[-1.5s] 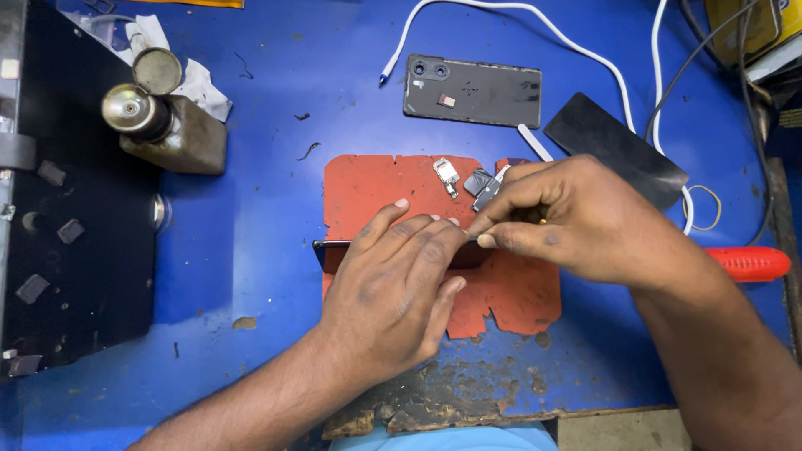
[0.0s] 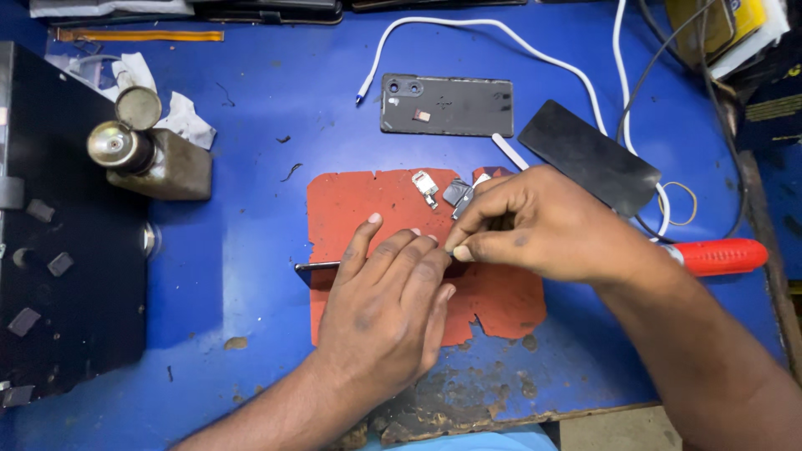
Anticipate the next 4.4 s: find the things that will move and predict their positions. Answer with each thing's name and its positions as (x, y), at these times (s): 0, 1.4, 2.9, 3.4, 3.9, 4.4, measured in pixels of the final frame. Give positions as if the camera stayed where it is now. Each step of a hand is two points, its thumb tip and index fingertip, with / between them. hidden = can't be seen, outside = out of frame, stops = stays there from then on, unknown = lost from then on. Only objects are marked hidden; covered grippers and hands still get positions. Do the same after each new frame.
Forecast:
thin black card with yellow lettering: (589, 158) (589, 158) (590, 168) (549, 249) (541, 267) (534, 277)
small silver razor blade piece: (450, 254) hidden (513, 262) hidden hidden hidden
left hand: (442, 290)/(442, 250) (454, 285)/(455, 256) stops
right hand: (468, 252)/(451, 250) (511, 264)/(499, 255) (602, 148)/(613, 133) (522, 266)/(527, 244) (507, 264)/(513, 248) (507, 289)/(508, 267)

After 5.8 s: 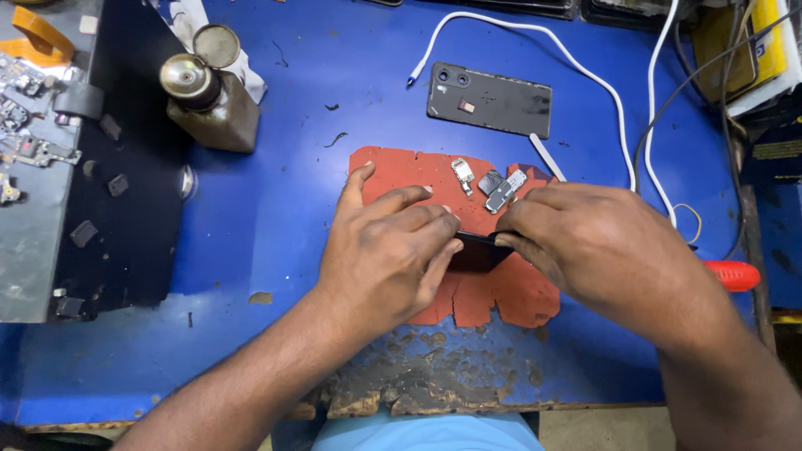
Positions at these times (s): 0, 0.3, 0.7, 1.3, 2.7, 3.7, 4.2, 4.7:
black smartphone body with screen: (439, 239) (439, 242) (437, 241) (429, 239) (412, 423) outside (455, 448) (458, 448)
thin black card with yellow lettering: hidden hidden hidden hidden (518, 446) outside (516, 436) (523, 427)
left hand: (450, 244)/(449, 230) (454, 245)/(449, 233) (454, 246)/(445, 237) (445, 246)/(440, 232) (351, 354)/(386, 342) (379, 402)/(417, 404) (417, 387)/(453, 392) (428, 383)/(464, 377)
right hand: (514, 251)/(514, 229) (506, 254)/(512, 234) (496, 253)/(503, 233) (491, 251)/(499, 236) (484, 444)/(484, 435) outside/(483, 449) (477, 416)/(481, 401) (492, 396)/(490, 383)

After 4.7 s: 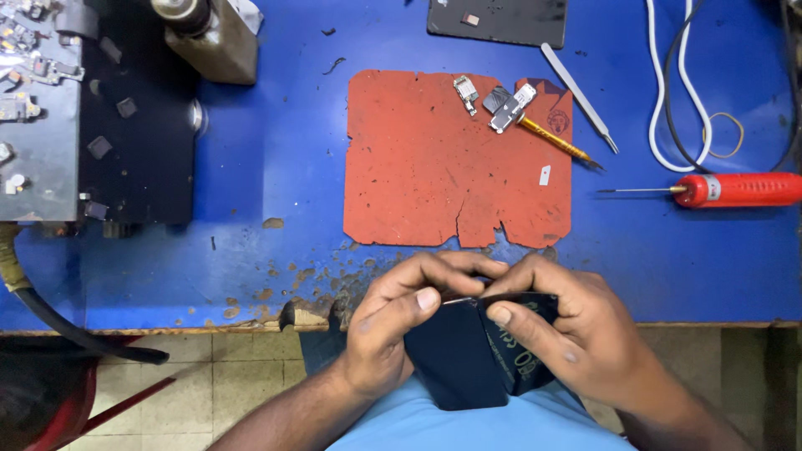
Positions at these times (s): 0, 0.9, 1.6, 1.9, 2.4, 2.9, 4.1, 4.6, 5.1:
black smartphone body with screen: (456, 353) (464, 343) (473, 346) (463, 342) (444, 328) (430, 324) (405, 273) (396, 226) (394, 209)
thin black card with yellow lettering: (526, 342) (547, 323) (543, 321) (538, 325) (540, 344) (542, 353) (537, 315) (558, 268) (505, 280)
left hand: (429, 296)/(465, 292) (423, 260)/(486, 277) (440, 261)/(487, 278) (429, 264)/(475, 273) (389, 260)/(459, 254) (366, 261)/(428, 245) (315, 221)/(372, 189) (288, 176)/(342, 139) (280, 165)/(328, 119)
right hand: (496, 314)/(496, 304) (518, 285)/(526, 276) (504, 279)/(516, 275) (501, 284)/(504, 272) (508, 342)/(496, 250) (513, 360)/(489, 312) (511, 315)/(494, 268) (536, 246)/(547, 183) (495, 250)/(488, 248)

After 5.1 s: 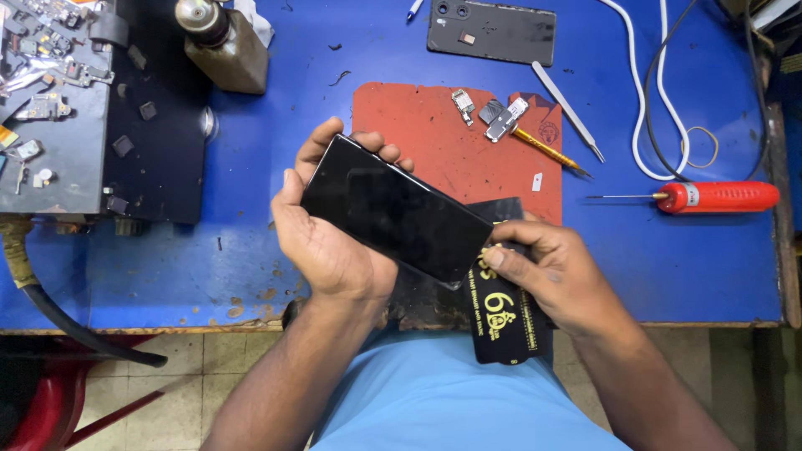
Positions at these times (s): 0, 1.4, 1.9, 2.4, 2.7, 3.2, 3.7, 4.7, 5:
black smartphone body with screen: (396, 212) (464, 189) (464, 184) (469, 175) (469, 174) (461, 170) (449, 179) (456, 191) (456, 190)
thin black card with yellow lettering: (501, 283) (565, 189) (562, 174) (629, 157) (642, 205) (587, 221) (562, 238) (537, 224) (536, 225)
left hand: (288, 168)/(335, 126) (539, 234)/(502, 180) (544, 208)/(498, 167) (538, 192)/(485, 144) (537, 198)/(484, 141) (528, 193)/(457, 136) (518, 194)/(426, 154) (532, 213)/(465, 175) (536, 212)/(467, 173)
right hand: (491, 254)/(484, 252) (529, 223)/(541, 181) (527, 209)/(539, 170) (554, 175)/(590, 117) (582, 198)/(618, 144) (553, 209)/(561, 170) (525, 224)/(564, 215) (539, 249)/(559, 208) (537, 252)/(561, 212)

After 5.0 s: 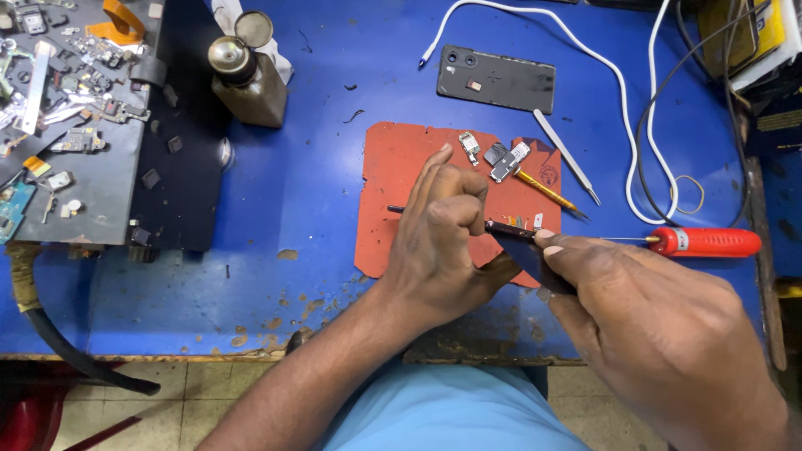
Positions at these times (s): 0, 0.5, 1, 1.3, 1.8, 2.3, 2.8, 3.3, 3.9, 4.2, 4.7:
black smartphone body with screen: (464, 227) (468, 218) (471, 210) (467, 215) (469, 214) (472, 205) (470, 204) (449, 191) (454, 197) (452, 192) (471, 204)
thin black card with yellow lettering: (541, 266) (553, 242) (555, 231) (553, 240) (563, 228) (563, 213) (567, 215) (578, 224) (591, 237) (576, 240) (560, 282)
left hand: (539, 250)/(477, 213) (541, 237)/(485, 198) (549, 220)/(495, 193) (553, 230)/(495, 201) (540, 222)/(517, 194) (529, 195)/(525, 173) (529, 197)/(520, 174) (502, 189)/(485, 153) (504, 203)/(471, 177) (504, 200)/(471, 176) (517, 211)/(472, 171)
right hand: (541, 291)/(566, 254) (551, 260)/(564, 233) (532, 239)/(569, 220) (555, 246)/(572, 241) (559, 237)/(585, 226) (562, 229)/(589, 208) (557, 230)/(580, 207) (588, 230)/(591, 212) (551, 219)/(575, 198) (540, 219)/(566, 202) (504, 290)/(506, 211)

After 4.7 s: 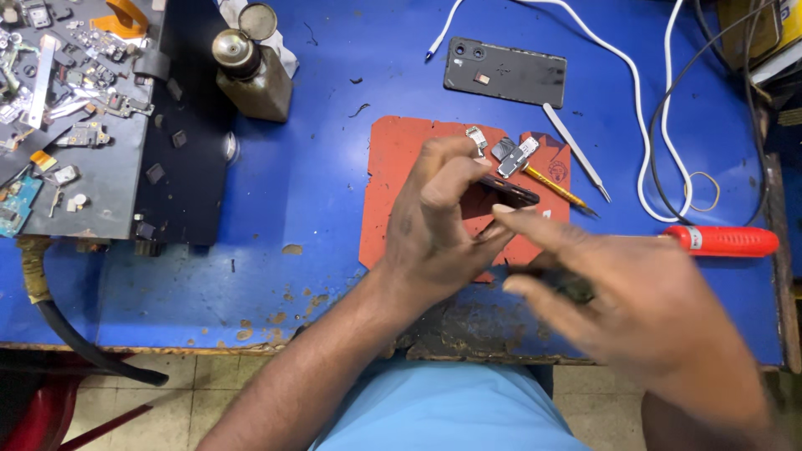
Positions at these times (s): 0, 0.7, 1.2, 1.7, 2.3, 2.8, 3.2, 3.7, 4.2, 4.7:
black smartphone body with screen: (476, 200) (479, 208) (478, 205) (471, 217) (476, 219) (472, 220) (472, 190) (470, 176) stops
thin black card with yellow lettering: (566, 281) (539, 287) (518, 281) (575, 288) (571, 247) (567, 215) (564, 190) (552, 180) (563, 190) (570, 202)
left hand: (524, 207)/(478, 166) (530, 207)/(494, 180) (516, 212)/(484, 185) (530, 224)/(479, 188) (535, 229)/(488, 196) (536, 232)/(518, 203) (492, 179)/(468, 164) (491, 152)/(471, 148) (483, 147)/(468, 143) (482, 147)/(464, 147)
right hand: (508, 288)/(512, 207) (501, 298)/(503, 207) (494, 296)/(503, 207) (521, 293)/(500, 204) (557, 256)/(589, 238) (589, 273)/(592, 260) (544, 216)/(537, 137) (525, 206)/(512, 118) (526, 201)/(514, 113) (533, 202)/(521, 115)

